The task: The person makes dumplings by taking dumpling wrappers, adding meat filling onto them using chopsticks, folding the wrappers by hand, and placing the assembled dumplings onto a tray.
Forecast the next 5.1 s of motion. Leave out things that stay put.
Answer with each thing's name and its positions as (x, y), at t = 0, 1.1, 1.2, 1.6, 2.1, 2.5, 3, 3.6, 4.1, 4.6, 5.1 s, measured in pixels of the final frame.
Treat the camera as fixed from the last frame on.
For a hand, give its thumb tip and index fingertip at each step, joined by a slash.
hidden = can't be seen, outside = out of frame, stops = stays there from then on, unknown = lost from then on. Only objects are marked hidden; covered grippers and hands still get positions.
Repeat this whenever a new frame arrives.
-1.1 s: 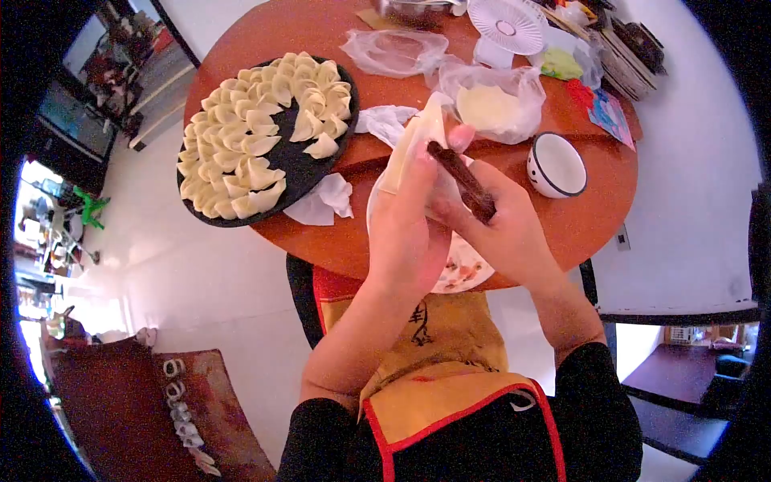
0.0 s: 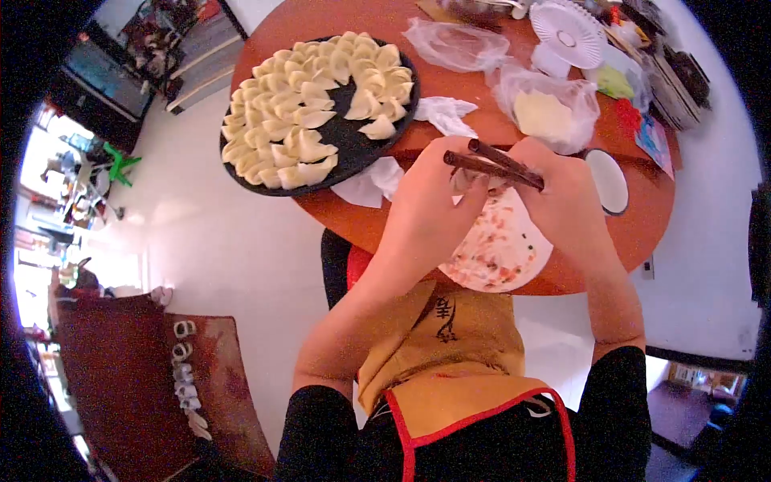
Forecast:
dark wooden chopsticks: (496, 165) (546, 116) (546, 107) (544, 81) (544, 67) (577, 163) (553, 155) (539, 175) (511, 254) (615, 286) (510, 319)
folded dumpling: (470, 181) (336, 129) (326, 126) stops
square dumpling wrapper: (543, 116) hidden hidden (555, 125) (551, 116) (414, 186) (381, 204) (374, 207) (430, 200) (433, 221) (479, 306)
left hand: (481, 184)/(477, 156) (384, 130)/(384, 112) (414, 152)/(418, 134) (428, 191)/(436, 172) (439, 130)/(474, 121) (389, 180)/(408, 164) (352, 198)/(374, 177) (348, 202)/(366, 181) (391, 180)/(433, 169) (405, 218)/(432, 193) (518, 317)/(537, 299)
right hand: (507, 182)/(507, 163) (520, 113)/(533, 104) (510, 98)/(532, 102) (535, 89)/(547, 90) (523, 77)/(537, 73) (565, 139)/(552, 153) (537, 136)/(539, 151) (542, 146)/(541, 166) (534, 302)/(535, 262) (588, 266)/(585, 222) (515, 309)/(500, 297)

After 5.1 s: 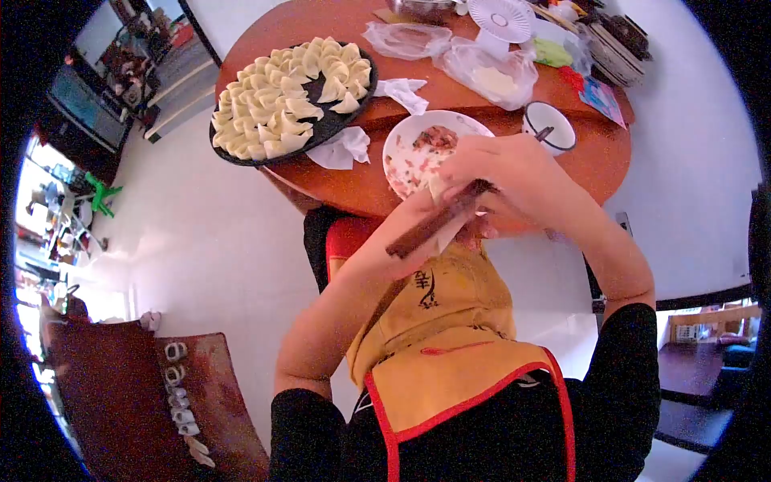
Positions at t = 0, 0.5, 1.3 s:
dark wooden chopsticks: (470, 199) (602, 131) (576, 105)
square dumpling wrapper: (443, 205) (452, 160) (486, 85)
left hand: (478, 201)/(493, 191) (455, 148)/(473, 140) (502, 76)/(506, 79)
right hand: (473, 193)/(454, 175) (575, 123)/(582, 122) (560, 98)/(563, 92)

